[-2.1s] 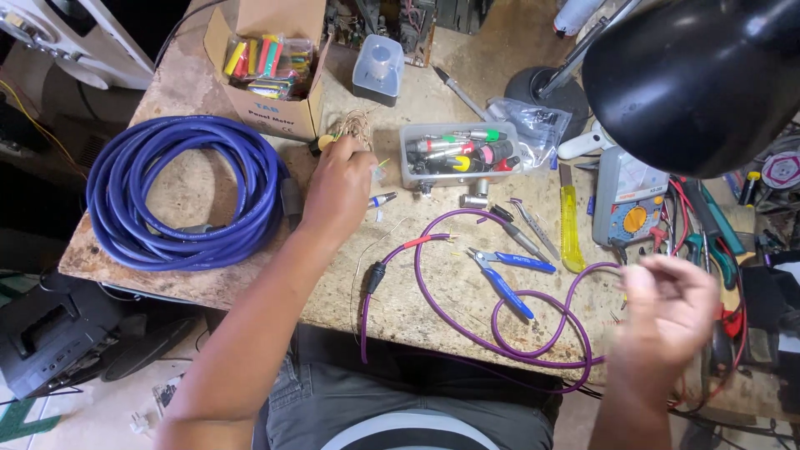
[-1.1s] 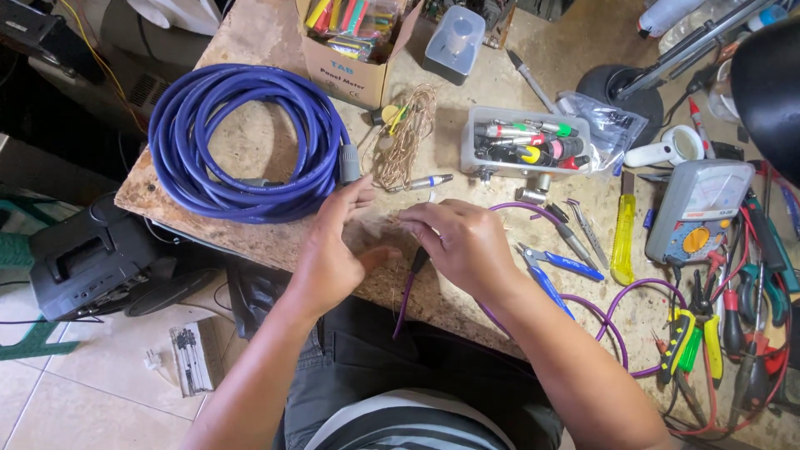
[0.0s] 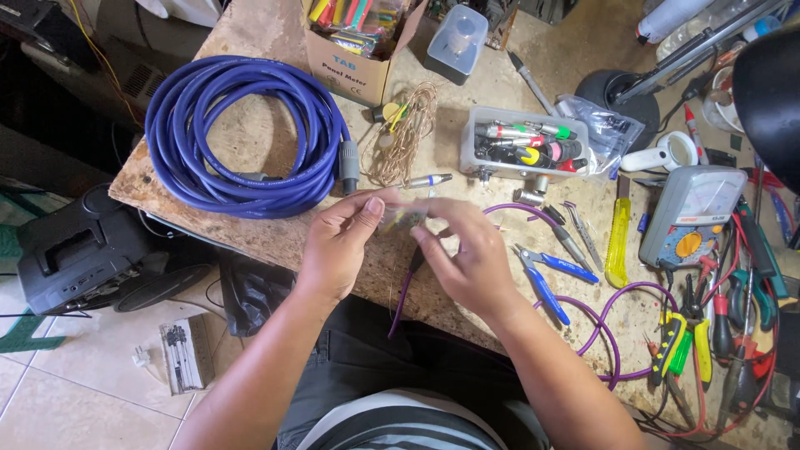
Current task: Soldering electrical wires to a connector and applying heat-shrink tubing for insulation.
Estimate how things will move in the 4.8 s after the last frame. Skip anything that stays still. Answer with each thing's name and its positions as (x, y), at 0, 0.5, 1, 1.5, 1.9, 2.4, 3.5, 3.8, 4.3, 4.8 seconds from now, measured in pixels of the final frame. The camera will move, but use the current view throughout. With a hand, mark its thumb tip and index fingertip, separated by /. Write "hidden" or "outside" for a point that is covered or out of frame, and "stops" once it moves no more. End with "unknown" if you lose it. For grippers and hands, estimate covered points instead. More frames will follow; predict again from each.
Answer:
small zip bag of thin heat-shrink tubes: (402, 217) (409, 219) (426, 223) (412, 223) (415, 220) (418, 219) (427, 222) (427, 225) (435, 216) (426, 224)
left hand: (379, 199)/(394, 194) (395, 210)/(389, 183) (411, 232)/(384, 218) (400, 220)/(389, 213) (393, 220)/(385, 202) (395, 217)/(386, 196) (418, 225)/(415, 226) (422, 222)/(419, 225) (403, 213)/(405, 211) (421, 224)/(411, 221)
right hand: (417, 227)/(412, 199) (412, 235)/(411, 227) (423, 235)/(431, 216) (429, 220)/(428, 209) (421, 229)/(425, 211) (433, 222)/(434, 223) (438, 227)/(450, 216) (442, 229)/(444, 215) (468, 208)/(469, 197) (443, 224)/(451, 204)

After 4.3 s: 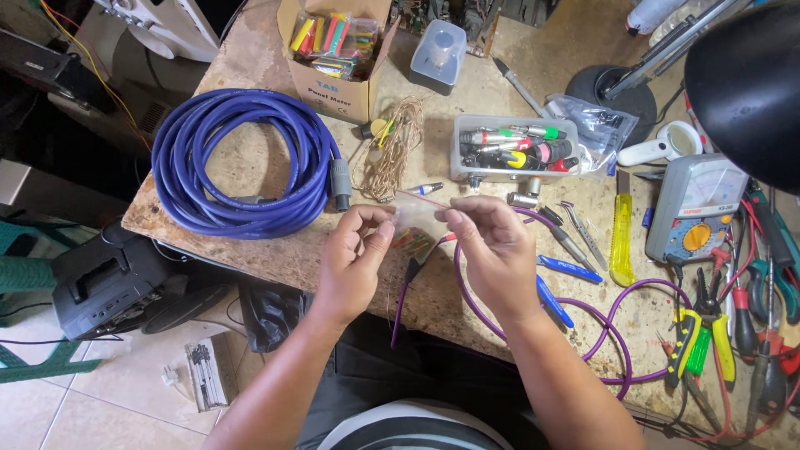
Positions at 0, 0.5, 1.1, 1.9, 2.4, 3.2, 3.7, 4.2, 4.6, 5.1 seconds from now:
small zip bag of thin heat-shrink tubes: (416, 225) (409, 233) (389, 253) (394, 266) (358, 206) (360, 213) stops
zip bag of thick colourful heat-shrink tubes: (330, 37) (330, 37) (330, 37) (330, 37) (319, 33) (328, 37) (335, 87) (328, 113) (321, 164) (394, 237)
left hand: (387, 225)/(390, 222) (403, 234)/(395, 231) (394, 252)/(390, 246) (381, 258)/(386, 258) (358, 202)/(358, 198) (333, 150)/(328, 130) (342, 102)/(344, 105) (330, 126)/(322, 121) (336, 180)/(323, 164) (402, 254)/(389, 214)
right hand: (448, 216)/(450, 205) (422, 233)/(429, 213) (403, 255)/(404, 248) (405, 271)/(422, 263) (376, 68)/(350, 53) (364, 31)/(366, 34) (373, 117)/(358, 116) (346, 49)/(355, 54) (356, 138)/(349, 134) (419, 238)/(417, 224)

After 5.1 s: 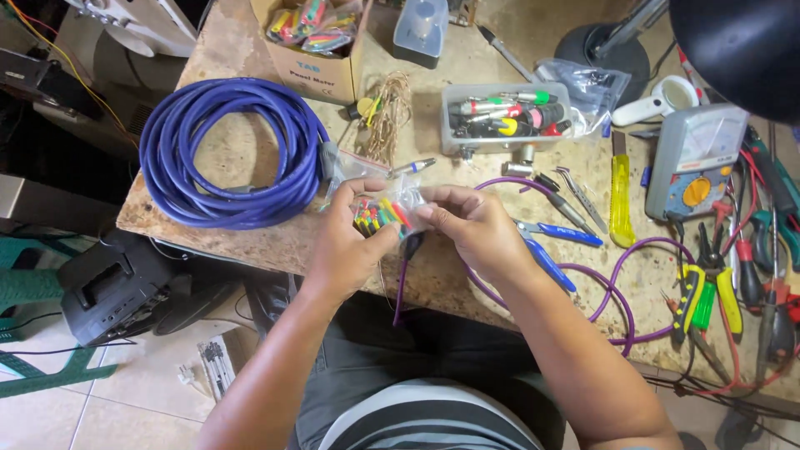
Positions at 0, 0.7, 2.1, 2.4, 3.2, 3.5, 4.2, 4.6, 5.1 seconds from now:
zip bag of thick colourful heat-shrink tubes: (388, 210) (431, 284) (431, 279) (434, 267) (435, 257) (432, 249) (428, 250) (432, 258) (423, 261)
left hand: (396, 227)/(381, 188) (441, 307)/(441, 271) (447, 283)/(445, 268) (445, 270)/(440, 256) (438, 278)/(432, 244) (435, 266)/(428, 240) (438, 274)/(425, 252) (442, 274)/(431, 260) (432, 268)/(427, 256)
right hand: (412, 209)/(410, 196) (451, 296)/(455, 262) (447, 293)/(451, 275) (473, 267)/(485, 261) (487, 250)/(495, 252) (471, 274)/(495, 250) (465, 275)/(474, 262) (463, 285)/(462, 271) (454, 294)/(446, 284)

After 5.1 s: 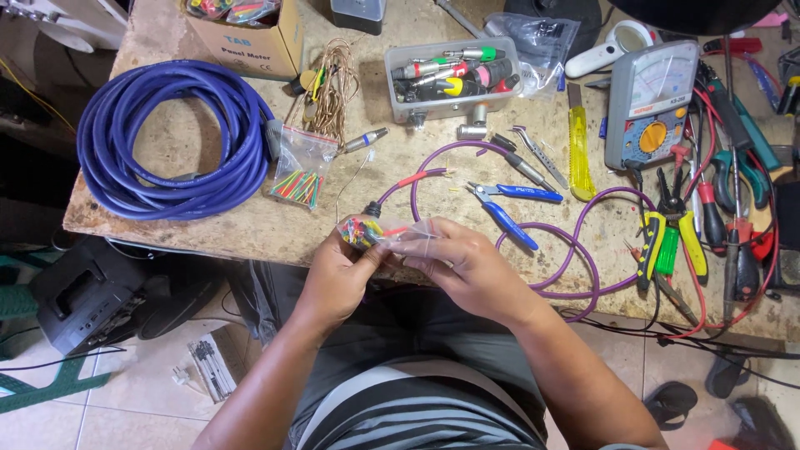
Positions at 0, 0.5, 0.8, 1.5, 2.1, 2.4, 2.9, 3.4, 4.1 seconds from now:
zip bag of thick colourful heat-shrink tubes: (381, 234) (384, 225) (378, 232) (337, 233) (262, 158) (282, 166) stops
short purple cable with red sleeve and black boot: (372, 210) (372, 210) (372, 210) (372, 210) (372, 210) (380, 224) (377, 214) stops
left hand: (389, 240)/(384, 228) (382, 237)/(374, 230) (379, 238)/(377, 227) (346, 242)/(333, 229) (350, 156)/(341, 140) (431, 189)/(436, 162) (425, 164)/(435, 151) (424, 165)/(430, 137) (424, 168)/(426, 130)
right hand: (403, 261)/(394, 251) (421, 243)/(402, 240) (398, 256)/(385, 252) (349, 265)/(344, 246) (461, 142)/(462, 130) (480, 145)/(477, 130) (462, 163)/(464, 143) (463, 162)/(466, 140) (455, 167)/(458, 146)

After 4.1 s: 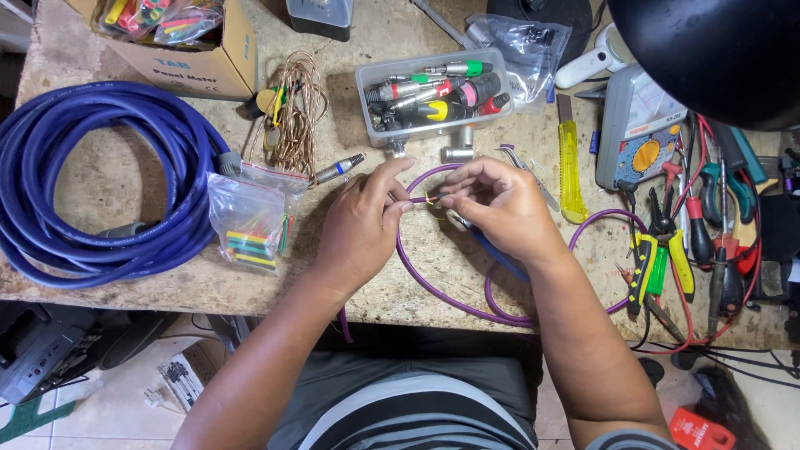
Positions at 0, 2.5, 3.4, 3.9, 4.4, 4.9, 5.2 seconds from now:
short purple cable with red sleeve and black boot: (354, 254) (380, 282) (368, 291) (360, 291) stops
grey soldering iron: hidden hidden outside (527, 221) (490, 203) (482, 198) (480, 198)
left hand: (408, 204)/(410, 164) (361, 205)/(354, 199) (409, 203)/(406, 204) (387, 180)/(376, 180) (383, 170)/(376, 178) stops

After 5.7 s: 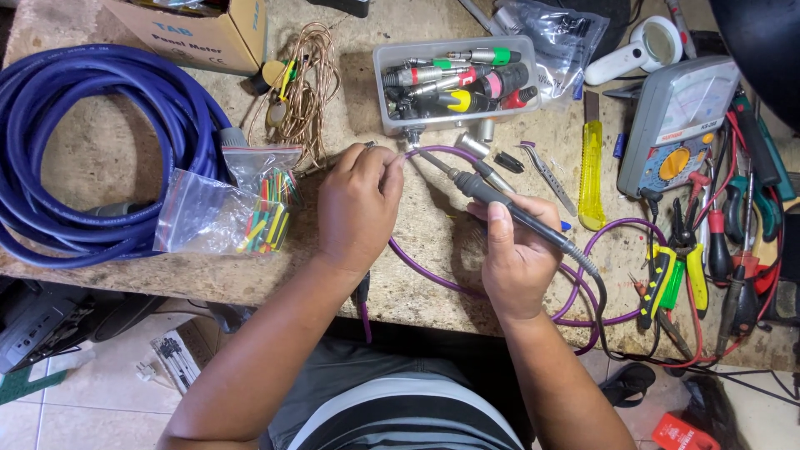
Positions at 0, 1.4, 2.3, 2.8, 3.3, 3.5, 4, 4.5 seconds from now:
left hand: (397, 160)/(390, 167) (386, 168)/(380, 169) (390, 166)/(382, 164) (393, 165)/(385, 163) (398, 162)/(391, 161) (399, 161)/(393, 160) (383, 174)/(385, 171) (387, 170)/(390, 149)

